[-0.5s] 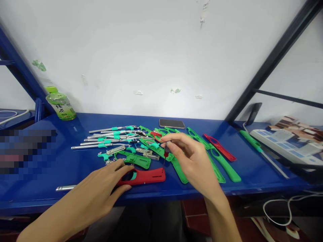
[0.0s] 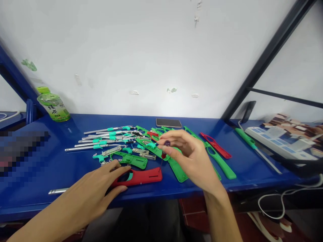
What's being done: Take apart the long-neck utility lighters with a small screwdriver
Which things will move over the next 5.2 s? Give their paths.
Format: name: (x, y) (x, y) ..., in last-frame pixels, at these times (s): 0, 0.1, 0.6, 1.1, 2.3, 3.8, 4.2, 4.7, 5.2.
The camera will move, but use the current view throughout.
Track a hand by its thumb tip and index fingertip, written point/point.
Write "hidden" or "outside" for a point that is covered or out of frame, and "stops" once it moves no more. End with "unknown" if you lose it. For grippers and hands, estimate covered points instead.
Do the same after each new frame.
small red-handled screwdriver: (164, 154) (163, 153) (163, 155) (162, 155) (163, 157) (170, 165) (171, 156) (174, 161) (179, 168)
right hand: (161, 147)/(160, 145) (161, 147)/(156, 146) (155, 152)/(155, 153) (161, 148)/(149, 144) (157, 152)/(158, 150) (159, 169)/(160, 174) (162, 157)/(160, 162) (128, 141)/(130, 142) (125, 139)/(133, 144)

